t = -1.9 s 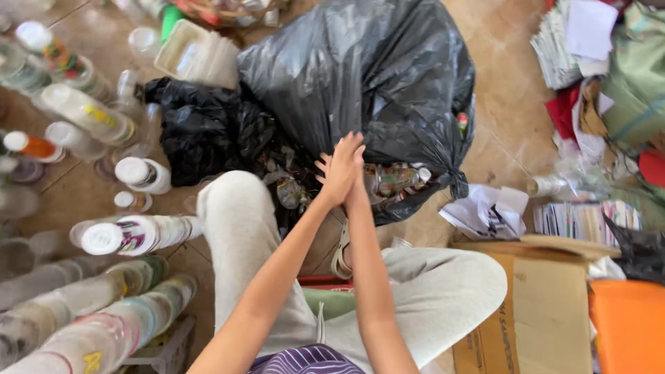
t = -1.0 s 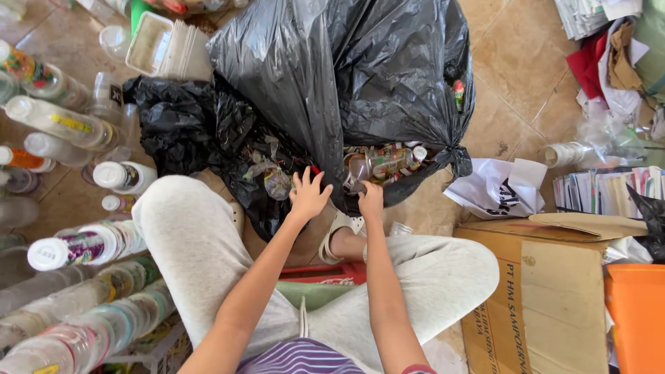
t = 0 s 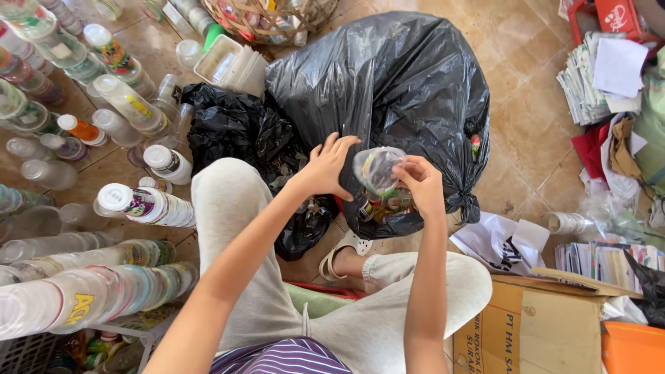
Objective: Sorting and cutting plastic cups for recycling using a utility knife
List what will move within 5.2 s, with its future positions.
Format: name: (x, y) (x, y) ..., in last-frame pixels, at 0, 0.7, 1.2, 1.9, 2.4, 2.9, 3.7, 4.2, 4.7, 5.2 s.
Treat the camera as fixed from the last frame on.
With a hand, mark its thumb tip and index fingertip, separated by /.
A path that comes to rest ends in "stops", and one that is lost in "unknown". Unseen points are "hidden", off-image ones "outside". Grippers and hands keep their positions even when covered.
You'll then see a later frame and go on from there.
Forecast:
clear plastic cup with green-edged rim: (378, 169) (349, 158) (337, 159) (312, 132) (308, 120) (297, 113) (317, 122) (320, 130) (318, 144) (324, 148)
red utility knife: (339, 204) (339, 204) (339, 204) (339, 204) hidden hidden (336, 191) (362, 146) stops
left hand: (350, 203)/(357, 141) (343, 188)/(349, 132) (327, 181)/(336, 145) (321, 145)/(301, 118) (316, 127)/(297, 103) (309, 121)/(287, 93) (321, 140)/(304, 102) (328, 146)/(310, 109) (318, 172)/(323, 138) (326, 169)/(325, 124)
right hand: (394, 169)/(401, 160) (374, 154)/(377, 148) (351, 166)/(351, 162) (328, 197)/(327, 195) (326, 209)/(333, 199) (314, 201)/(321, 191) (331, 182)/(334, 177) (353, 128)/(357, 121) (344, 145)/(350, 126) (346, 135)/(349, 131)

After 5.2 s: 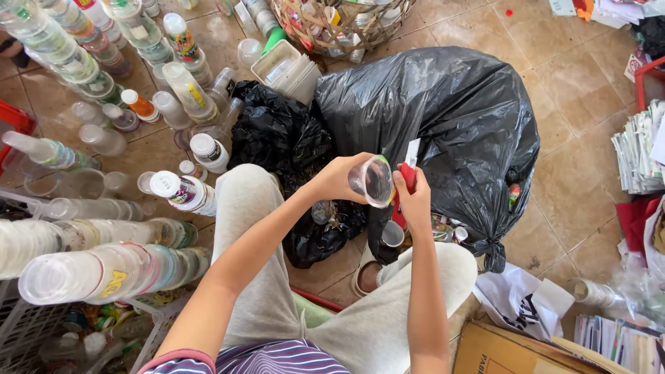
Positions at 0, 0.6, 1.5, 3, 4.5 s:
clear plastic cup with green-edged rim: (372, 181) (379, 188) (357, 159) (371, 164) (377, 171)
red utility knife: (405, 184) (415, 183) (408, 185) (410, 199) (426, 172)
left hand: (371, 203)/(379, 158) (375, 215)/(387, 166) (345, 134)/(364, 140) (380, 187)/(367, 132) (379, 176)/(375, 158)
right hand: (397, 172)/(400, 168) (390, 185)/(403, 176) (391, 184)/(405, 169) (406, 182)/(414, 179) (430, 171)/(420, 169)

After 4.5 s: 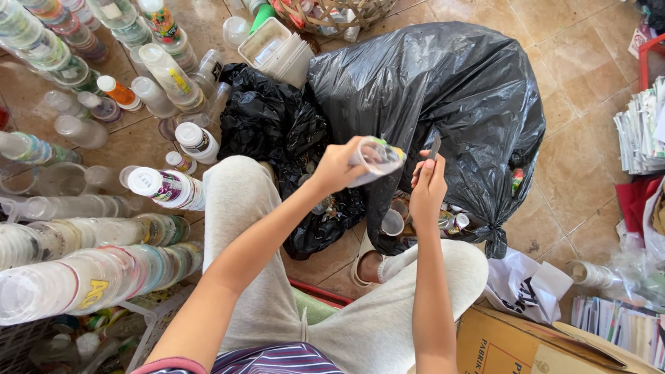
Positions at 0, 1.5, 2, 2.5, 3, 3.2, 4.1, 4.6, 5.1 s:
clear plastic cup with green-edged rim: (374, 161) (370, 166) (380, 164) (383, 154) (391, 149) (385, 148) (368, 134) (374, 142) (374, 161)
red utility knife: (426, 162) (412, 180) (408, 181) (396, 181) (390, 175) (397, 175) (402, 183) (398, 184) (413, 188)
left hand: (376, 167)/(372, 147) (387, 167)/(378, 147) (383, 174)/(380, 169) (376, 173)/(373, 170) (376, 168)/(374, 167) (378, 167)/(375, 163) (379, 144)/(362, 105) (388, 161)/(365, 120) (385, 181)/(377, 138)
right hand: (430, 161)/(419, 158) (394, 168)/(394, 172) (390, 170)/(390, 170) (380, 170)/(379, 168) (382, 162)/(379, 163) (386, 162)/(382, 165) (395, 177)/(395, 172) (400, 184)/(391, 173) (397, 175)/(400, 178)

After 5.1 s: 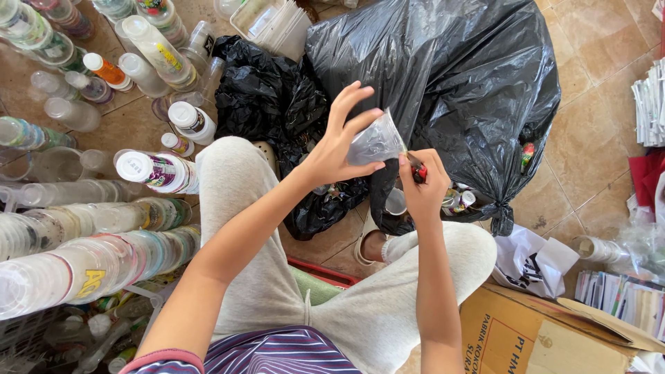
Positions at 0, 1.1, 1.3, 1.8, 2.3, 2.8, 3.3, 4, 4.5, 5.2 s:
clear plastic cup with green-edged rim: (375, 141) (378, 179) (383, 157) (384, 148) (377, 161) (384, 152) (387, 130) (383, 130) (388, 126) (376, 124)
red utility knife: (418, 169) (417, 162) (406, 166) (404, 161) (403, 156) (402, 161) (398, 160) (388, 152) (393, 156) (388, 162)
left hand: (388, 163)/(378, 117) (373, 143)/(373, 143) (371, 129)/(372, 129) (371, 125)/(375, 126) (377, 141)/(380, 130) (374, 132)/(377, 129) (378, 128)/(376, 130) (376, 127)/(375, 135) (367, 127)/(370, 130) (369, 128)/(370, 129)
right hand: (400, 156)/(404, 159) (409, 156)/(406, 161) (411, 157)/(403, 168) (395, 152)/(397, 155) (401, 150)/(398, 156) (390, 155)/(398, 154) (388, 152)/(392, 155) (382, 141)/(381, 144) (372, 138)/(381, 139) (378, 137)/(378, 138)

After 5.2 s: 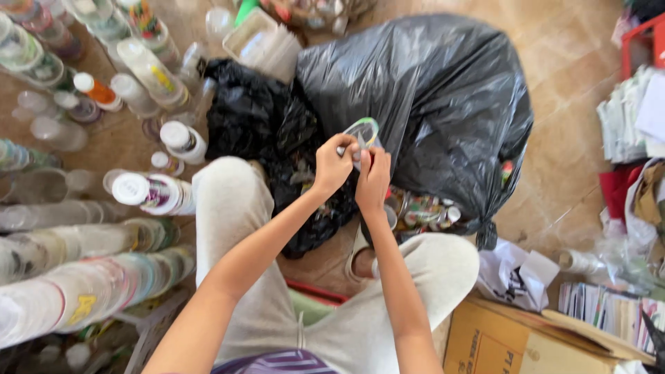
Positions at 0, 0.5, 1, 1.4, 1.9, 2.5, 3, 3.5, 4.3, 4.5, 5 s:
clear plastic cup with green-edged rim: (362, 138) (358, 136) (356, 140) (348, 139) (343, 141) (347, 179) (335, 152) (340, 145) (339, 163) (340, 176) (347, 176)
red utility knife: (374, 173) (379, 162) (370, 168) (360, 167) (387, 178) (382, 170) (390, 168) (392, 152) (361, 157) (357, 163) (360, 168)
left hand: (355, 141)/(356, 143) (365, 148)/(364, 138) (361, 155)/(360, 146) (355, 152)/(355, 156) (343, 145)/(342, 146) (359, 160)/(358, 158) (323, 121)/(326, 122) (336, 123)/(336, 122) (338, 157)/(333, 152) (337, 159)/(333, 161) (343, 140)/(342, 145)
right hand: (364, 150)/(364, 151) (371, 146)/(370, 147) (365, 155)/(364, 153) (359, 155)/(355, 155) (408, 152)/(391, 156) (363, 163)/(367, 163) (367, 164)/(373, 164) (377, 135)/(374, 135) (346, 155)/(348, 157) (343, 162)/(347, 166) (352, 151)/(346, 157)

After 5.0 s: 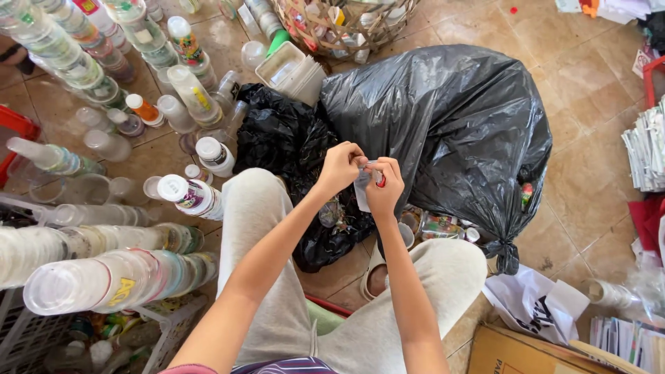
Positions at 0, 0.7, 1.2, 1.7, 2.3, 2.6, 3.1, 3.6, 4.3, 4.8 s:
clear plastic cup with green-edged rim: (365, 187) (381, 179) (392, 159) (397, 155) (383, 159) (383, 168) (380, 191) (382, 183) (369, 153) (371, 147)
red utility knife: (378, 179) (419, 197) (418, 190) (414, 189) (393, 190) (408, 183) (400, 184) (402, 183) (393, 191) (391, 190)
left hand: (363, 154)/(362, 158) (351, 128)/(351, 133) (366, 148)/(365, 158) (373, 154)/(369, 163) (372, 152)/(369, 168) (373, 162)/(373, 153) (374, 171)/(372, 173) (373, 175)/(372, 178) (379, 166)/(374, 167) (377, 158)/(376, 160)
right hand: (372, 163)/(366, 168) (399, 180)/(399, 188) (397, 176)/(400, 178) (399, 174)/(399, 179) (378, 173)/(379, 168) (394, 165)/(393, 170) (382, 173)/(382, 173) (380, 174)/(383, 177) (382, 168)/(381, 168) (383, 169)/(383, 169)

